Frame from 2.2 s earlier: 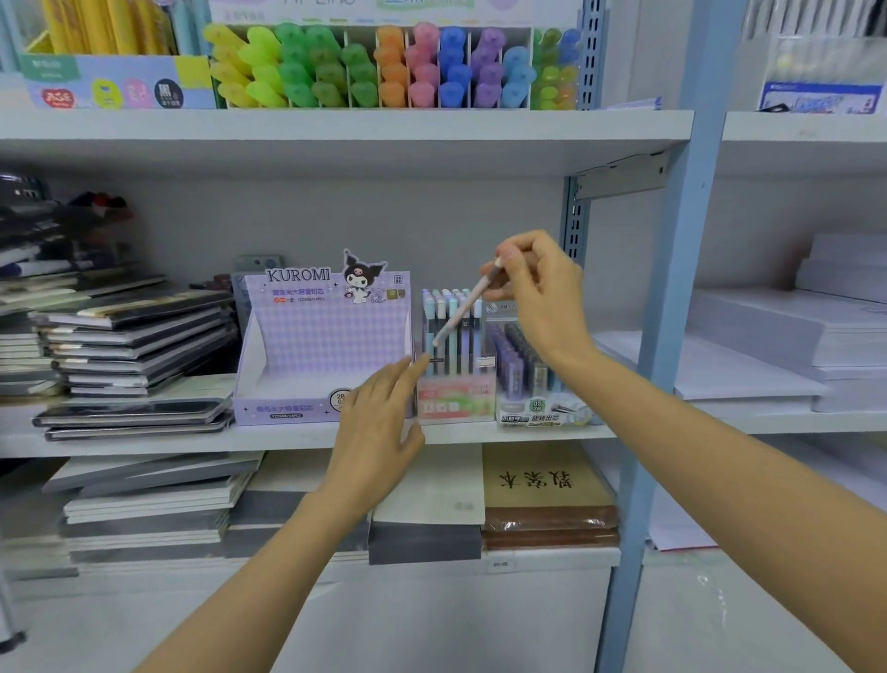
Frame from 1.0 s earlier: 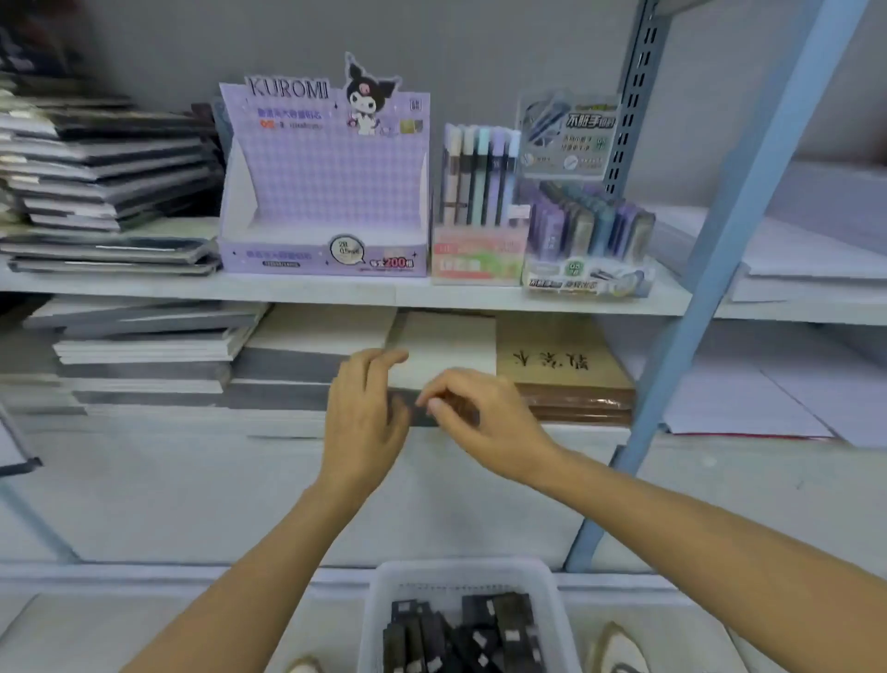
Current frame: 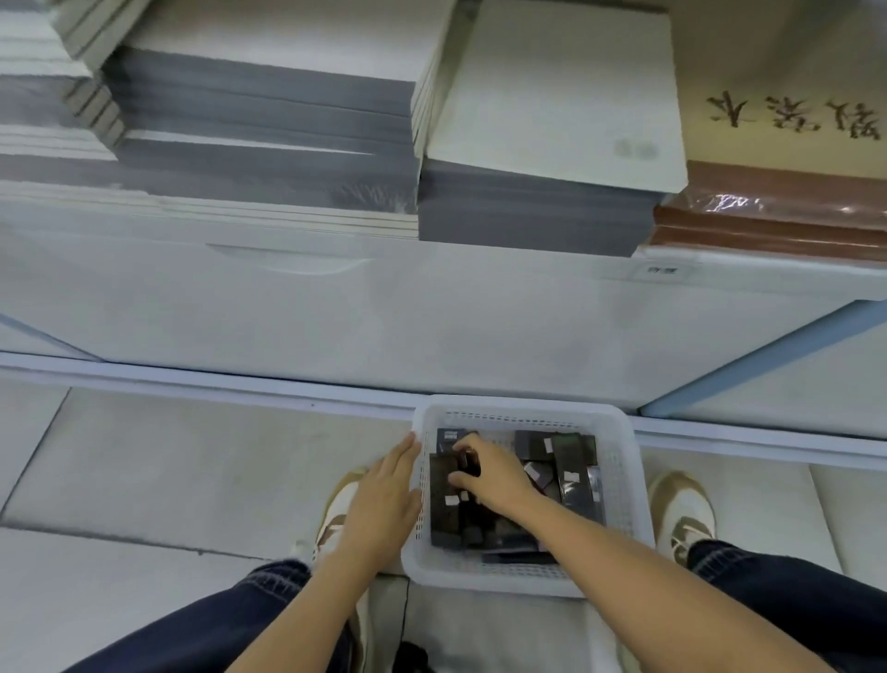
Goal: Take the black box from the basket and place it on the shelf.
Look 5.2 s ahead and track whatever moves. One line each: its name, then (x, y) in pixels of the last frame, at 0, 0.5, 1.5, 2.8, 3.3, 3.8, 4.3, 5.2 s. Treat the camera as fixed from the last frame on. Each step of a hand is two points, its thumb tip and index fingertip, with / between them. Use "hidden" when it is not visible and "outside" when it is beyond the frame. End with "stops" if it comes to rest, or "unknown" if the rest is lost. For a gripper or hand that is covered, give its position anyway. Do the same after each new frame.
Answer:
black box with purple artwork: (468, 479) (466, 466) (403, 380) hidden hidden hidden hidden hidden
black box with dark brown artwork: hidden (446, 476) (273, 344) hidden hidden hidden hidden hidden
black box with orange artwork: hidden (425, 455) (292, 345) hidden hidden hidden hidden hidden
left hand: (421, 479)/(418, 431) (468, 467)/(453, 453) (328, 322)/(340, 332) unknown
right hand: (446, 472)/(453, 446) (436, 432)/(429, 418) (459, 352)/(451, 357) unknown

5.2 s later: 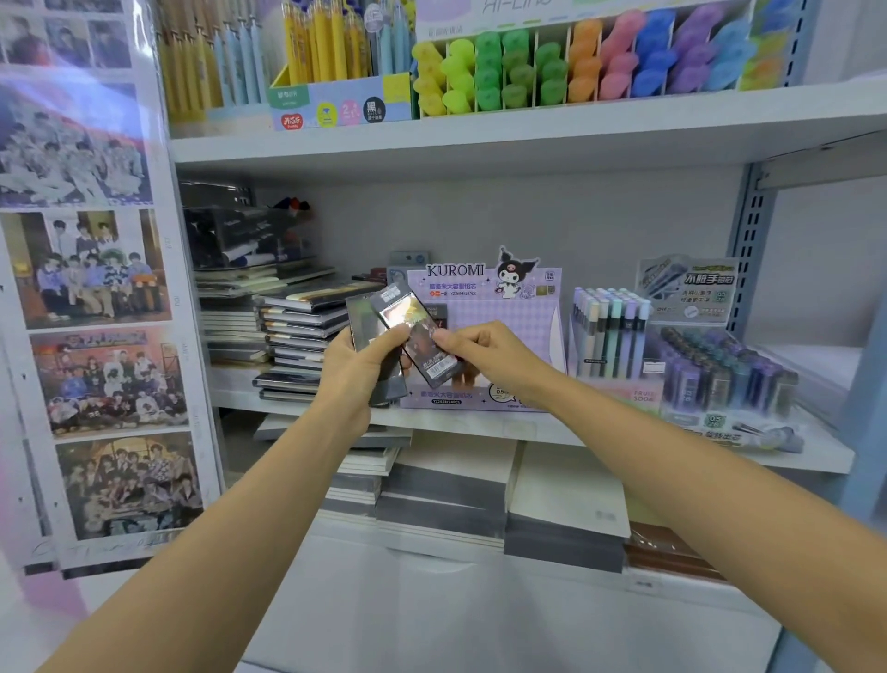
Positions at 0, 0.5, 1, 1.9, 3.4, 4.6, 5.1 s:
black box with dark brown artwork: (416, 333) (446, 310) (430, 333) (437, 348) hidden hidden hidden
black box with orange artwork: (373, 344) (378, 357) (377, 366) (408, 357) (430, 335) (449, 390) (449, 390)
left hand: (408, 328)/(393, 324) (395, 353)/(392, 347) (394, 365)/(392, 360) (417, 354)/(406, 342) (405, 436)/(409, 380) (481, 654)/(487, 616) outside
right hand: (437, 330)/(429, 359) (461, 291)/(465, 277) (434, 313)/(435, 303) (427, 313)/(420, 294) (435, 313)/(438, 304) (497, 578)/(489, 572) outside

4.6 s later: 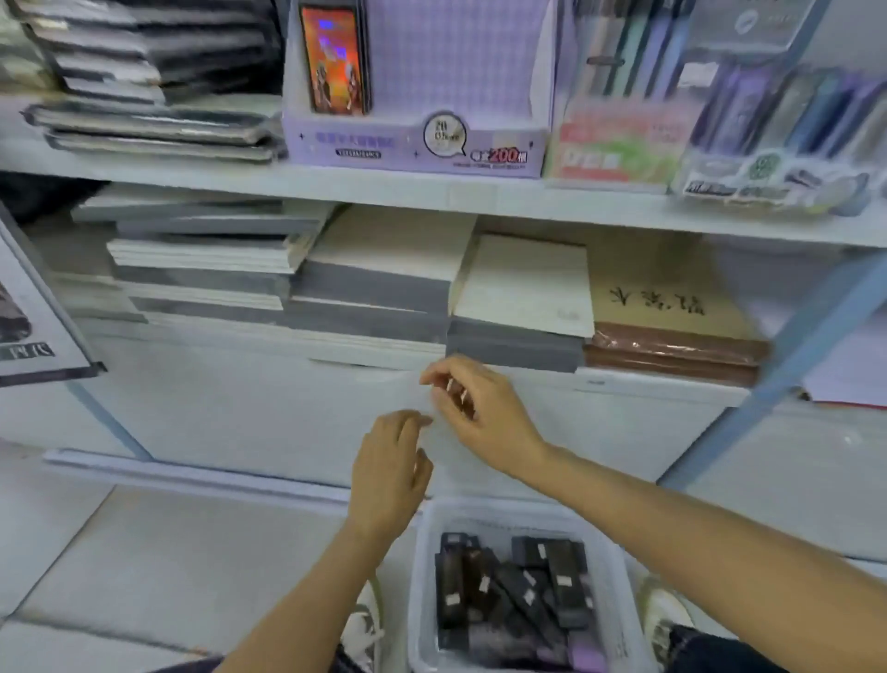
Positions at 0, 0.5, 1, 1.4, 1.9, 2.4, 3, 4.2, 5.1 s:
black box with orange artwork: hidden hidden hidden hidden hidden hidden (492, 654) (485, 475) (443, 249)
purple Kuromi box: hidden hidden hidden hidden hidden hidden hidden (412, 452) (340, 275)
black box with shiny purple artwork: hidden hidden hidden hidden hidden hidden (422, 586) (421, 515) (346, 361)
black box with shiny purple artwork: hidden hidden hidden (451, 590) (459, 546) (429, 575) (422, 602) hidden hidden
left hand: (419, 454)/(426, 421) (430, 590)/(426, 542) (428, 591)/(427, 542) (428, 590)/(426, 539) (430, 563)/(430, 528) (433, 538)/(437, 537) (441, 557)/(430, 553) (438, 452)/(425, 445) (386, 260)/(357, 254)
right hand: (436, 384)/(427, 379) (500, 591)/(503, 559) (486, 549)/(495, 543) (443, 599)/(457, 569) (457, 549)/(463, 527) (454, 574)/(463, 560) (494, 664)/(491, 642) (457, 464)/(456, 442) (512, 223)/(505, 205)

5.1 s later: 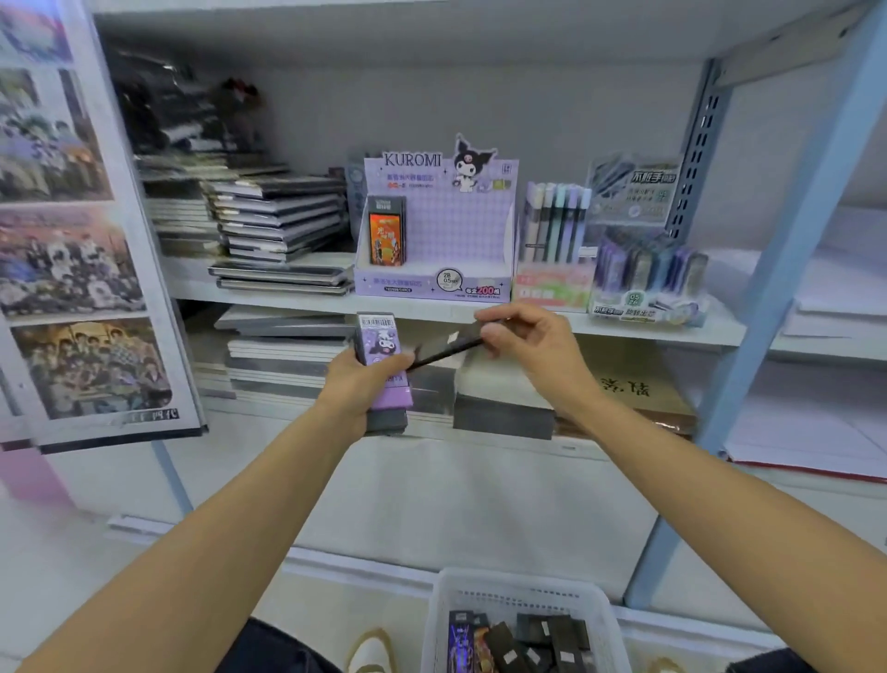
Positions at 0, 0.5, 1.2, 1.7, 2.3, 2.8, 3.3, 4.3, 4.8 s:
black box with orange artwork: (446, 346) (423, 264) (380, 215) (384, 204) (377, 219) (375, 225) (374, 204) stops
purple Kuromi box: (385, 361) (358, 309) (317, 264) (323, 265) (318, 264) (328, 264) (362, 255) (402, 267) (434, 186)
black box with shiny purple artwork: (385, 415) (370, 372) (318, 328) (324, 329) (321, 330) (328, 330) (347, 304) (364, 283) (362, 268)
left hand: (414, 352)/(395, 349) (386, 300)/(372, 299) (351, 270)/(338, 268) (357, 271)/(346, 269) (355, 272)/(343, 267) (363, 274)/(350, 268) (381, 265)/(378, 274) (403, 266)/(390, 248) (363, 255)/(372, 247)
right hand: (484, 331)/(480, 322) (445, 242)/(451, 243) (386, 199)/(386, 199) (390, 183)/(393, 180) (374, 202)/(376, 200) (382, 213)/(382, 203) (378, 231)/(377, 218) (400, 232)/(393, 218) (453, 166)/(454, 151)

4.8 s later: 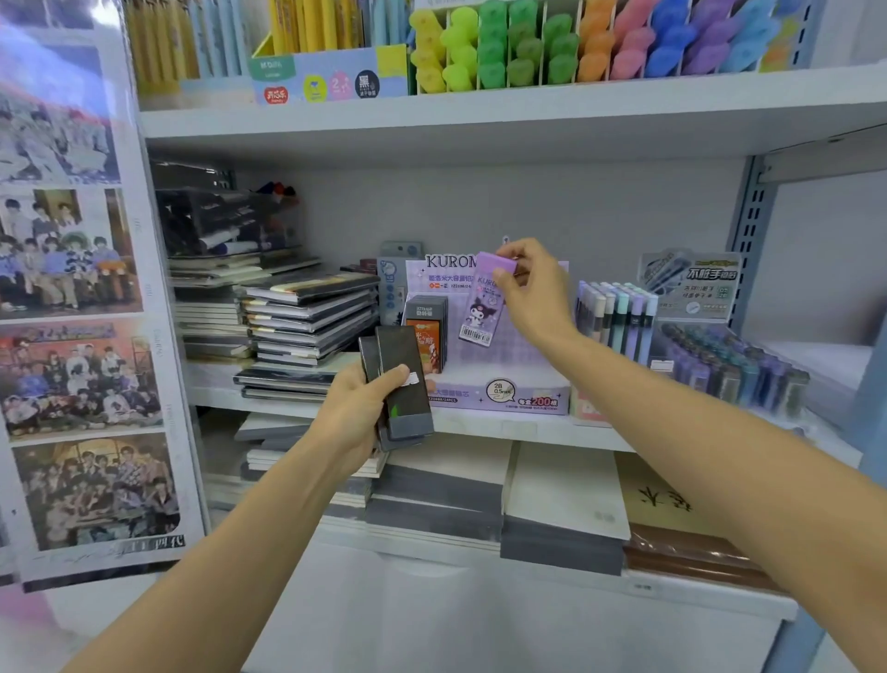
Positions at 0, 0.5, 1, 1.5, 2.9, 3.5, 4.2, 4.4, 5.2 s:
purple Kuromi box: (486, 298) (465, 323) (462, 324) (459, 326) (471, 330) stops
black box with shiny purple artwork: (403, 383) (411, 385) (409, 386) (406, 388) (437, 359) (432, 347) (444, 314) (426, 331) (424, 344)
black box with shiny purple artwork: (371, 369) (380, 368) (382, 366) (382, 367) (383, 388) (403, 398) (356, 387) (365, 390) (379, 390)
left hand: (405, 369)/(415, 358) (412, 369)/(412, 355) (414, 369)/(414, 356) (412, 370)/(413, 360) (411, 356)/(405, 355) (429, 343)/(424, 343) (363, 369)/(366, 357) (374, 375)/(376, 361) (392, 379)/(397, 362)
right hand: (501, 270)/(501, 255) (476, 299)/(473, 288) (472, 297)/(468, 287) (467, 301)/(461, 290) (465, 319)/(454, 305) (464, 357)/(454, 374) (456, 301)/(468, 284) (434, 317)/(445, 300) (431, 323)/(424, 300)

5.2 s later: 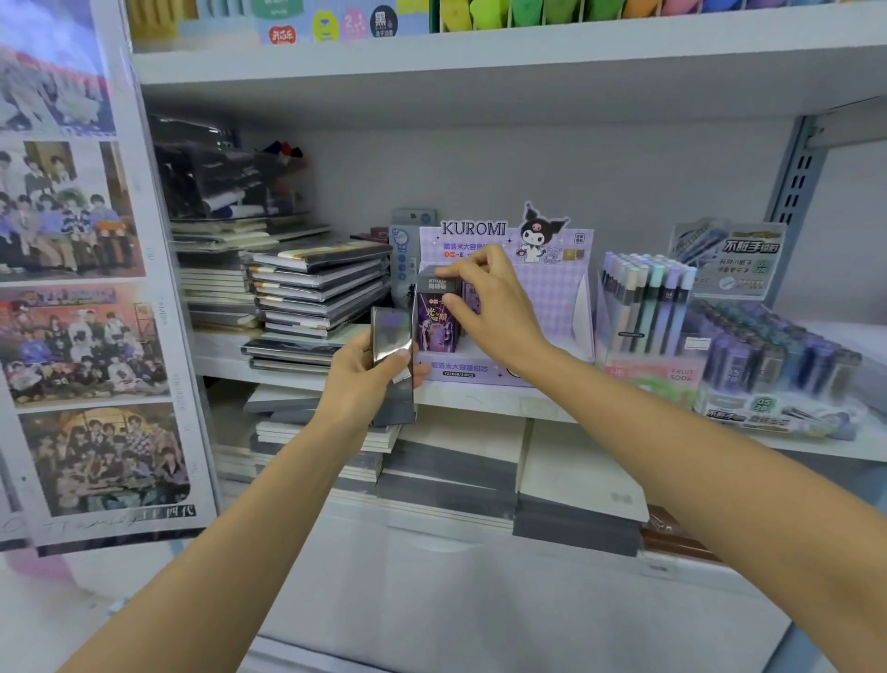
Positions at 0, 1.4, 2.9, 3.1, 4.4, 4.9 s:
black box with shiny purple artwork: (392, 364) (518, 349) (517, 308) (517, 308) hidden hidden
left hand: (407, 352)/(411, 334) (505, 355)/(501, 348) (460, 398)/(482, 353) (465, 410)/(482, 355) outside outside
right hand: (447, 294)/(441, 269) (522, 311)/(512, 283) (547, 296)/(526, 260) (524, 305)/(516, 255) outside outside

